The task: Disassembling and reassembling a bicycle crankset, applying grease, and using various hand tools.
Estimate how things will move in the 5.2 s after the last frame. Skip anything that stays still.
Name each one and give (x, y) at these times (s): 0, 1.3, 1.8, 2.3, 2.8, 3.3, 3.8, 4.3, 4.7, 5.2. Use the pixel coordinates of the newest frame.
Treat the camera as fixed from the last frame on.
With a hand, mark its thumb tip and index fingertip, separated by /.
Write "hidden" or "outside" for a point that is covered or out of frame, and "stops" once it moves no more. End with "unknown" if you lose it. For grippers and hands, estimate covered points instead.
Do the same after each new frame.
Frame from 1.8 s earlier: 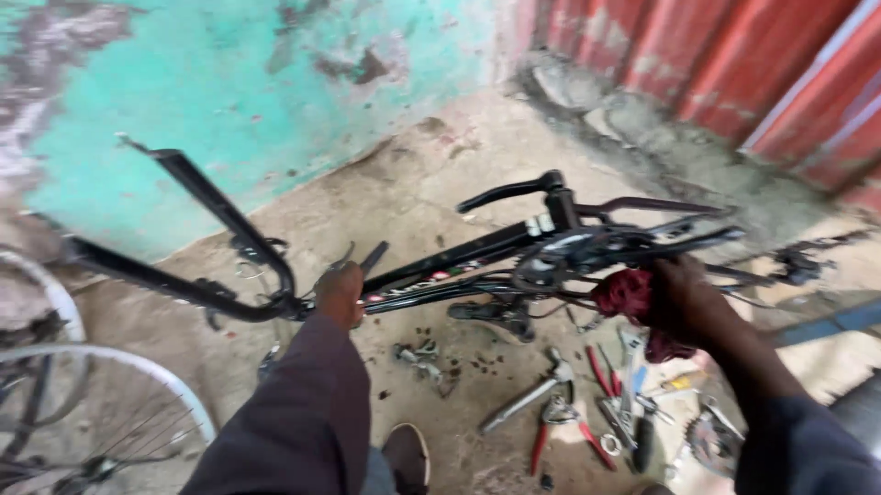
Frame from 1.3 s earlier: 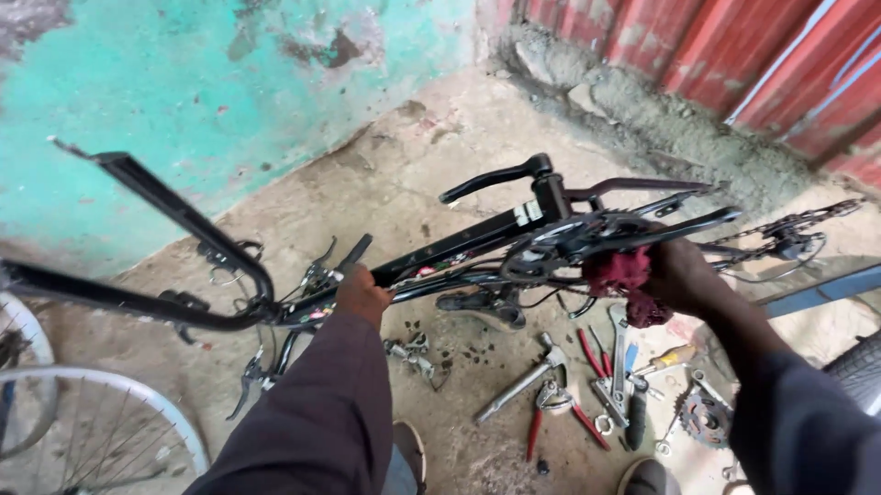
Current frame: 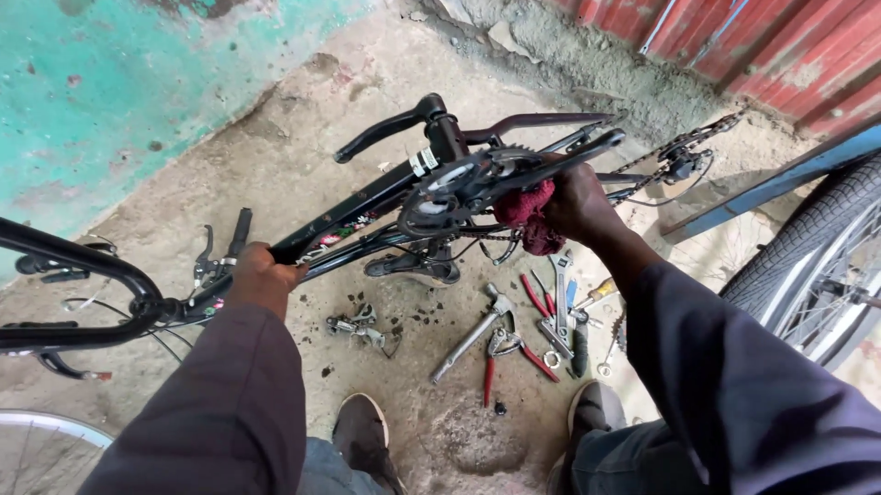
black bicycle frame: (365, 217) (345, 193) stops
red rag: (527, 216) (597, 243) (538, 356) (649, 304) (717, 420) (719, 428) (707, 425) (715, 417) stops
short silver metal tool: (555, 338) (555, 338) (555, 338) (555, 338) (555, 338) (555, 338) (555, 338) (555, 338) (555, 338) (608, 306)
black crankset with chainrings: (461, 190) (462, 170) stops
left hand: (264, 239)/(268, 251) (587, 230)/(575, 233) (530, 360)/(503, 348) (593, 312)/(597, 332) (594, 371)/(596, 373) (584, 384)/(584, 385) (625, 393)/(622, 397) (512, 356)/(510, 354) (507, 355)/(501, 352) (510, 348)/(503, 334)
right hand: (547, 195)/(529, 164) (605, 252)/(594, 249) (592, 359)/(600, 357) (620, 341)/(636, 320) (638, 349)/(666, 367) (647, 366)/(672, 359) (727, 470)/(741, 458) (678, 436)/(697, 425) (553, 342)/(592, 316) (624, 315)/(627, 325)

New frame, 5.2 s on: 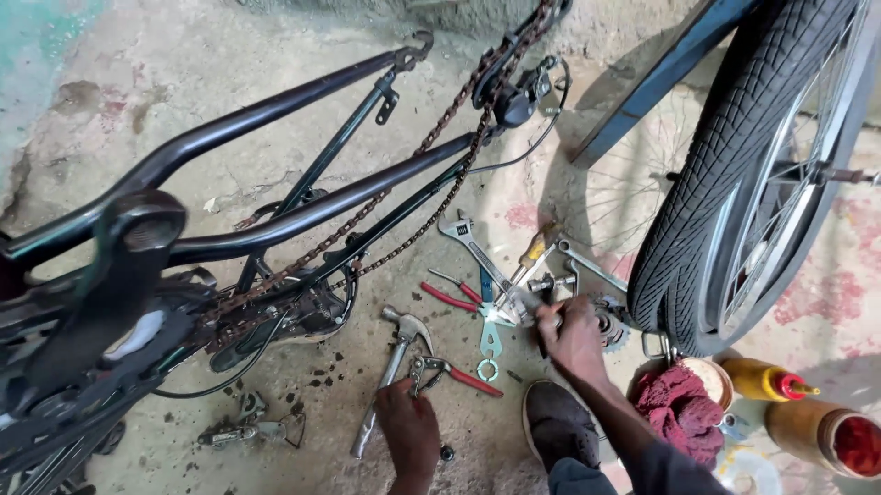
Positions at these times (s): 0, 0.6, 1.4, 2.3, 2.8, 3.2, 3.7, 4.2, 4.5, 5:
black-handled socket wrench: (548, 289) (548, 289) hidden (546, 285) (510, 308) (227, 432) (261, 419) (196, 432) (191, 436) (200, 380)
short silver metal tool: (523, 305) (419, 428) outside (513, 362) stops
left hand: (425, 398)/(412, 384) outside/(367, 442) outside (483, 403)/(488, 399) (330, 439)/(328, 442) outside outside outside outside outside
right hand: (544, 313)/(554, 320) outside/(426, 433) outside (547, 301)/(566, 299) (495, 322)/(475, 323) unknown

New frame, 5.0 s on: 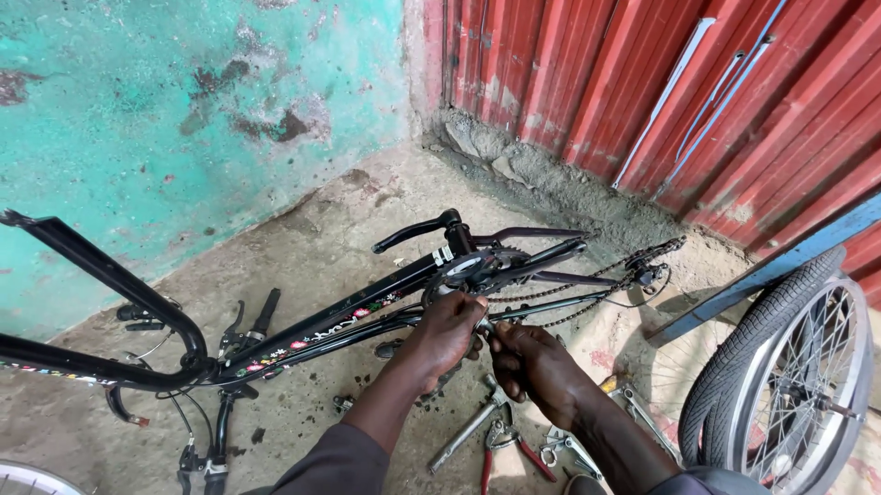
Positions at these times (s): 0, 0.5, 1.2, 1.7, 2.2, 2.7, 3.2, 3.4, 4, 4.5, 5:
black-handled socket wrench: (475, 337) (480, 339) (481, 325) (483, 328) (485, 331) (484, 331) (489, 330) (491, 328) (489, 326) stops
left hand: (482, 310)/(485, 321) (478, 299)/(481, 332) (479, 299)/(493, 317) (475, 298)/(486, 318) (489, 314)/(499, 322) (484, 310)/(496, 322) (487, 318)/(504, 325) (490, 312)/(507, 322) (484, 309)/(501, 315) (489, 298)/(495, 311) (482, 300)/(480, 307)
right hand: (502, 325)/(496, 354) (505, 325)/(498, 354) (489, 336)/(478, 354) (490, 342)/(478, 353) (492, 342)/(477, 355) (495, 330)/(480, 351) (487, 348)/(483, 352) (490, 344)/(485, 352) (487, 334)/(487, 337) (479, 338)/(479, 330) (476, 332)/(472, 336)

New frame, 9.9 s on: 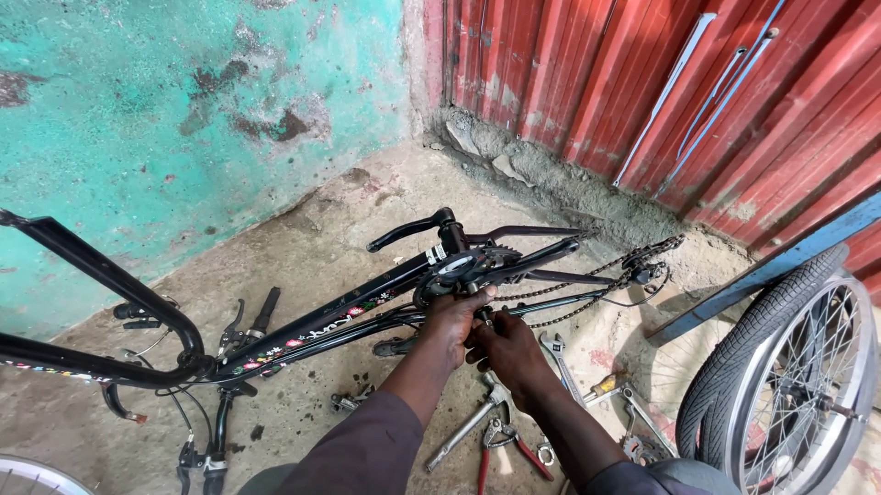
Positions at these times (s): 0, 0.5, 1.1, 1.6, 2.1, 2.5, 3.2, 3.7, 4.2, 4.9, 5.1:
left hand: (491, 290)/(481, 305) (491, 293)/(489, 302) (475, 290)/(478, 296) (473, 289)/(474, 300) (486, 290)/(474, 303) (484, 292)/(480, 300) (480, 295)/(494, 306) (479, 306)/(462, 331) (401, 259)/(391, 239) (431, 221)/(425, 223) (438, 227)/(430, 227)
right hand: (475, 324)/(469, 332) (476, 322)/(476, 325) (475, 322)/(475, 324) (476, 322)/(475, 324) (475, 326)/(471, 333) (474, 325)/(470, 335) (479, 327)/(471, 338) (479, 327)/(473, 339) (466, 324)/(478, 326) (472, 316)/(497, 308) (470, 313)/(492, 310)

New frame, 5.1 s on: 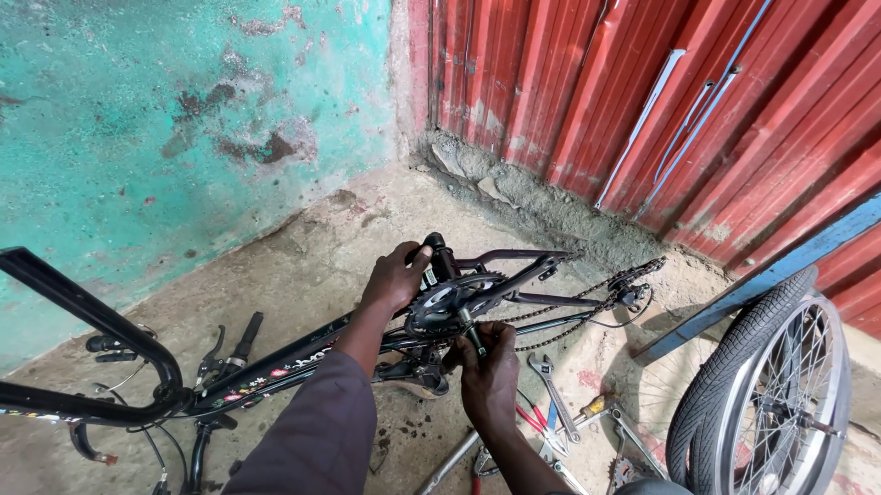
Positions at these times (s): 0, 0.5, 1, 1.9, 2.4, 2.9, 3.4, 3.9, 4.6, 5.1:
black-handled socket wrench: (472, 338) (474, 334) (472, 330) (421, 359) (420, 355) (463, 340) (462, 352) (470, 342) stops
left hand: (426, 252)/(418, 251) (430, 255)/(419, 248) (449, 246)/(442, 259) (439, 242)/(431, 243) (496, 225)/(463, 247) (404, 197)/(442, 219) (362, 225)/(364, 223) (396, 257)/(368, 258) (399, 257)/(402, 279) (404, 238)/(398, 242)
right hand: (460, 338)/(481, 334) (461, 332)/(478, 325) (464, 321)/(476, 326) (467, 322)/(460, 331) (461, 326)/(459, 337) (461, 332)/(472, 332) (439, 351)/(471, 331) (465, 339)/(481, 339) (462, 342)/(435, 351) (464, 340)/(432, 354)

